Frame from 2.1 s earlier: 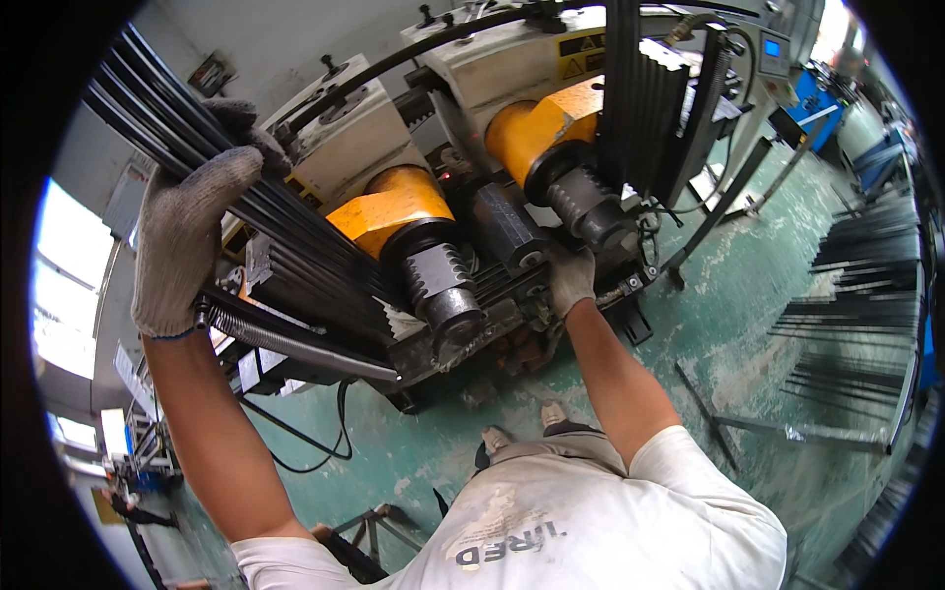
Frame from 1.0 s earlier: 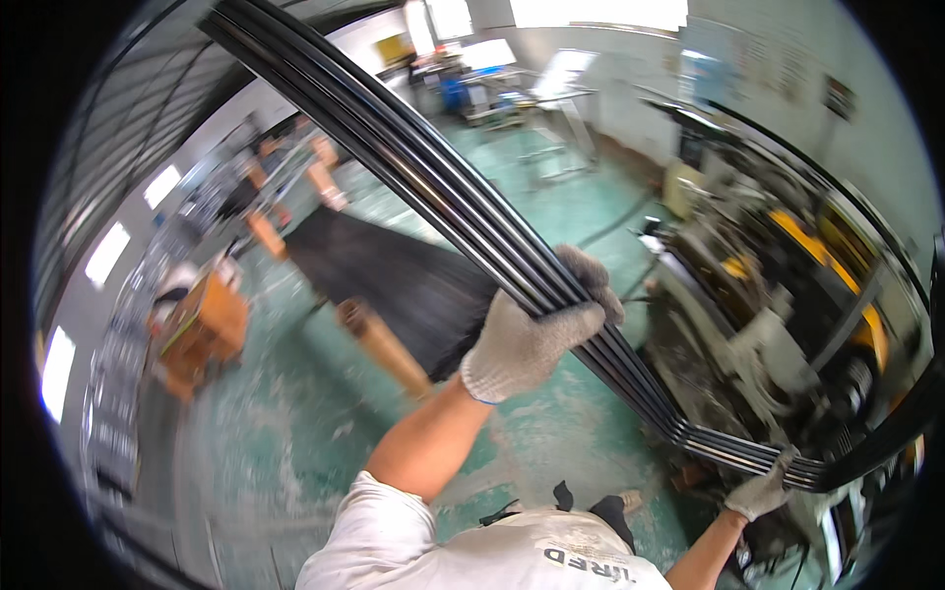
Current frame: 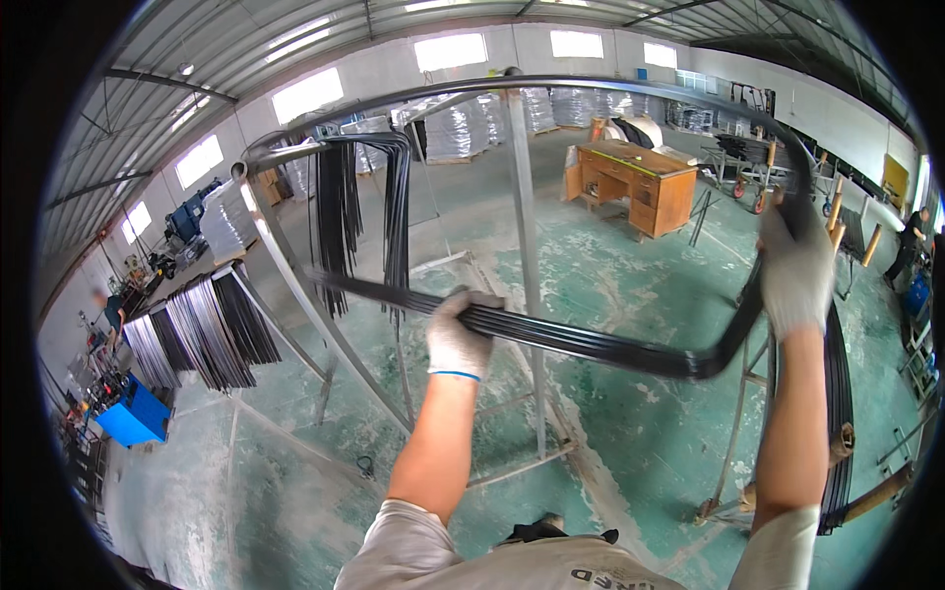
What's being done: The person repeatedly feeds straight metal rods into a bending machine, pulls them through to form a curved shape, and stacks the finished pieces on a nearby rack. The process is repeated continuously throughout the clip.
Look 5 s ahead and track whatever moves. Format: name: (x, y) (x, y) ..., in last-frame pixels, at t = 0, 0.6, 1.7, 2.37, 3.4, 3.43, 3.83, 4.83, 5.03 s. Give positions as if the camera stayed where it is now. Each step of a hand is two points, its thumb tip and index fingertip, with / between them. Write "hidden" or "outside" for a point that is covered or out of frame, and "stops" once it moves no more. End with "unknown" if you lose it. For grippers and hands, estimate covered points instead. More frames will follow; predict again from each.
bundle of long black metal rods: hidden hidden hidden hidden (789, 525) (784, 529) (778, 586) hidden hidden
left hand: (464, 294)/(471, 291) (377, 338)/(394, 323) (851, 430)/(849, 428) (846, 428)/(843, 426) (798, 503)/(791, 510) (801, 497)/(794, 508) (818, 529)/(816, 534) unknown
right hand: (771, 212)/(775, 195) (490, 401)/(482, 368) (771, 478)/(798, 480) (786, 482)/(785, 486) outside unknown

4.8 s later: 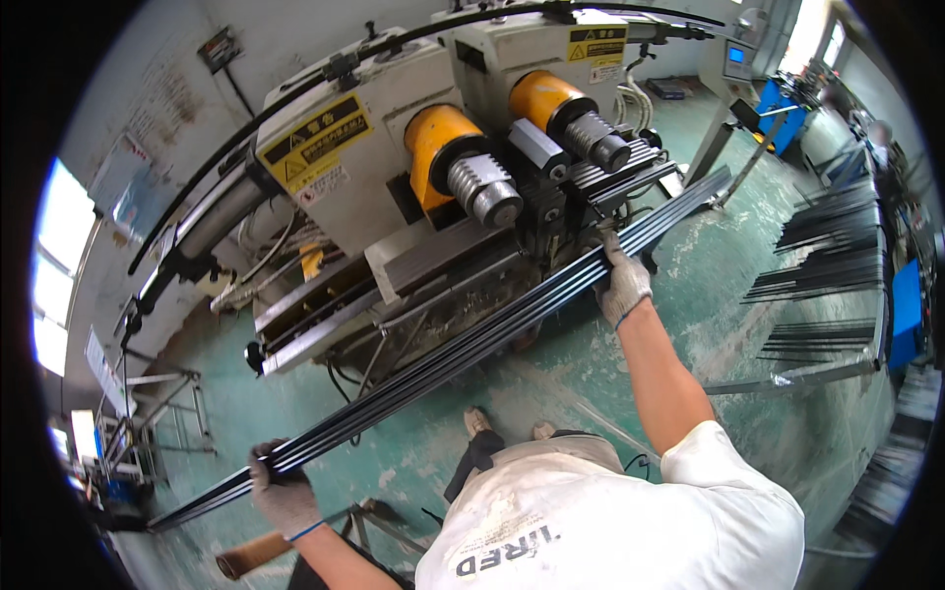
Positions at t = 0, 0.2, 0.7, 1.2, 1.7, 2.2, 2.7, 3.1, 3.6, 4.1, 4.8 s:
bundle of long black metal rods: (505, 320) (509, 262) (504, 234) (533, 213) (521, 232) (488, 238) (457, 256) (499, 242) (528, 240) (542, 281) (555, 219)
left hand: (248, 460)/(258, 448) (278, 399)/(291, 392) (306, 324)/(319, 315) (274, 335)/(284, 326) (283, 335)/(291, 324) (309, 319)/(319, 308) (215, 402)/(218, 391) (208, 408)/(205, 397) (194, 423)/(204, 408) (348, 398)/(360, 390) (344, 362)/(355, 356)
right hand: (612, 236)/(604, 241) (599, 199)/(584, 199) (546, 197)/(542, 195) (574, 182)/(561, 191) (608, 246)/(601, 248) (559, 282)/(562, 282) (560, 342)/(559, 348) (553, 366)/(553, 367) (514, 350)/(518, 357) (562, 306)/(567, 311) (585, 366)/(595, 371)

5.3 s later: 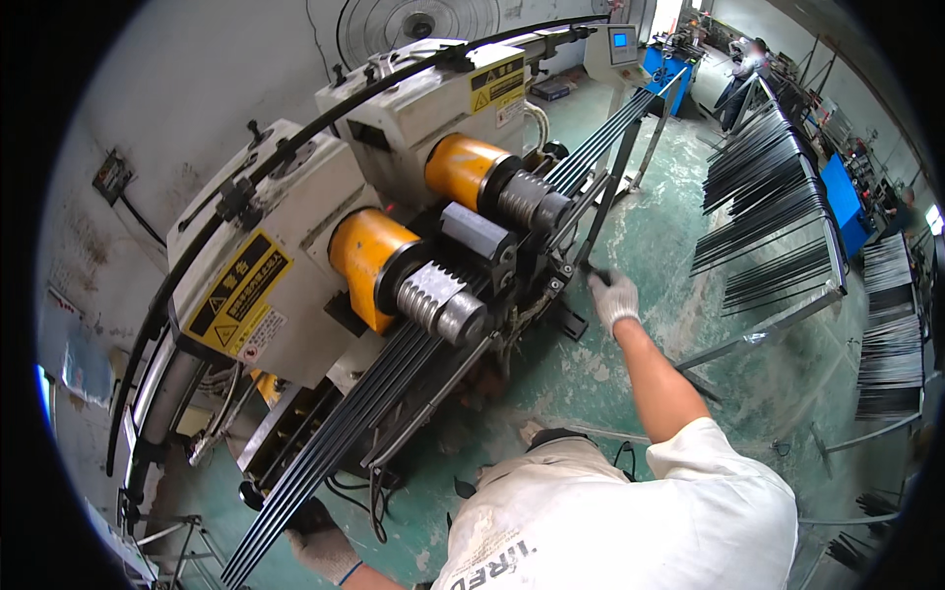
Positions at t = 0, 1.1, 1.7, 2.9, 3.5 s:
bundle of long black metal rods: (475, 277) (510, 250) (521, 256) (519, 275) (515, 274)
left hand: (280, 525)/(279, 501) (104, 241)/(101, 234) (318, 94)/(291, 94) (282, 102)/(273, 86) (280, 172)/(265, 172)
right hand: (594, 278)/(599, 274) (558, 32)/(567, 2) outside outside (532, 20)/(552, 11)

